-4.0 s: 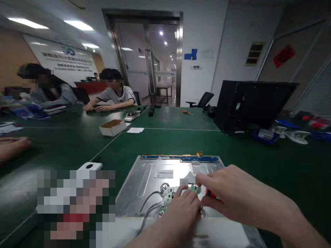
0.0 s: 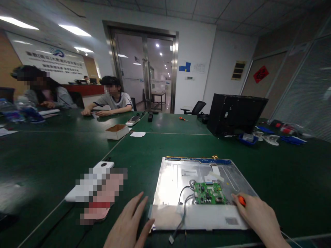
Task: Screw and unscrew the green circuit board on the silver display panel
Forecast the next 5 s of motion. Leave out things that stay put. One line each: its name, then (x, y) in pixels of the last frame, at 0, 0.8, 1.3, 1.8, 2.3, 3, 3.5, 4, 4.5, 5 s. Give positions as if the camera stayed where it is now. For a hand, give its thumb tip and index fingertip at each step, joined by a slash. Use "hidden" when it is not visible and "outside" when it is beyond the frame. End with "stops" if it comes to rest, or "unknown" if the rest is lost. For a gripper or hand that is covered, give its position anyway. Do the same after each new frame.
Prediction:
orange and black screwdriver: (241, 200) (241, 185) (255, 175) (268, 190) (255, 172) (255, 170) (261, 168) (274, 181) (273, 178) (252, 174)
silver display panel with green circuit board: (204, 188) (222, 189) (233, 180) (236, 179) (249, 175) (257, 174) (259, 172) (259, 172) (259, 172) (263, 172)
left hand: (150, 222)/(152, 199) (195, 231)/(185, 195) (219, 208)/(202, 184) (221, 206)/(204, 183) (242, 214)/(221, 177) (246, 211)/(233, 182) (250, 207)/(235, 179) (251, 205)/(236, 179) (252, 205)/(236, 177) (252, 203)/(238, 179)
right hand: (235, 194)/(236, 199) (238, 182)/(235, 184) (251, 174)/(250, 175) (260, 189)/(260, 188) (248, 170)/(249, 170) (251, 171)/(249, 172) (256, 170)/(254, 171) (266, 180)/(263, 182) (266, 178)/(263, 179) (244, 172)/(244, 174)

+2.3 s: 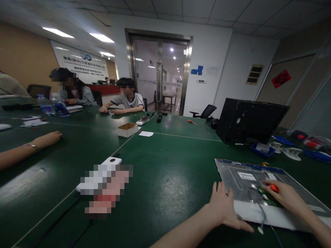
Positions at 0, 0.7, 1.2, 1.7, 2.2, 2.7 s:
orange and black screwdriver: (274, 188) (273, 186) (281, 185) (298, 203) (296, 199) (270, 190)
silver display panel with green circuit board: (266, 191) (277, 191) (279, 189) (280, 189) (279, 189) (285, 190)
left hand: (256, 236)/(232, 188) (262, 233)/(246, 195) (267, 229)/(248, 192) (268, 227)/(250, 193) (270, 227)/(250, 190) (270, 225)/(253, 193)
right hand: (265, 185)/(265, 185) (269, 186)/(266, 187) (274, 186)/(272, 186) (288, 200)/(283, 202) (287, 197)/(283, 198) (259, 186)/(259, 188)

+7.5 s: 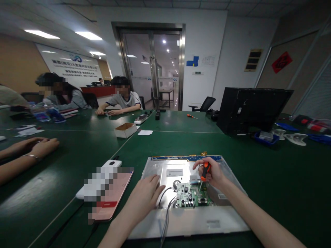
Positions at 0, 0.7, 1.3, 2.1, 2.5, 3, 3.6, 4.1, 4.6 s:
orange and black screwdriver: (204, 174) (207, 174) (218, 166) (200, 164) (195, 157) (192, 158) (193, 160) (187, 165) (186, 165)
left hand: (162, 184)/(163, 179) (184, 181)/(185, 182) (177, 176)/(178, 176) (180, 185)/(180, 186) (181, 184)/(180, 185) (181, 184)/(180, 185) (177, 185)/(180, 185) stops
right hand: (202, 159)/(196, 169) (207, 158)/(201, 165) (220, 152)/(214, 157) (204, 146)/(200, 156) (194, 152)/(192, 151) (192, 155)/(197, 148) (192, 162)/(199, 150) (187, 168)/(189, 154) (185, 169)/(188, 154)

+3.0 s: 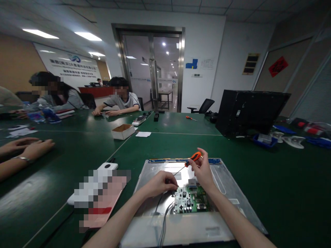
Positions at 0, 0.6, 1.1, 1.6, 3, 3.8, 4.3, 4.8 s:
orange and black screwdriver: (190, 162) (191, 164) (185, 169) (184, 169) (181, 170) stops
right hand: (190, 159)/(196, 151) (190, 166)/(197, 154) (185, 172)/(187, 158) (183, 173)/(186, 158) (179, 175)/(182, 158) (180, 174)/(183, 156) (182, 174)/(185, 156) (181, 175)/(181, 157)

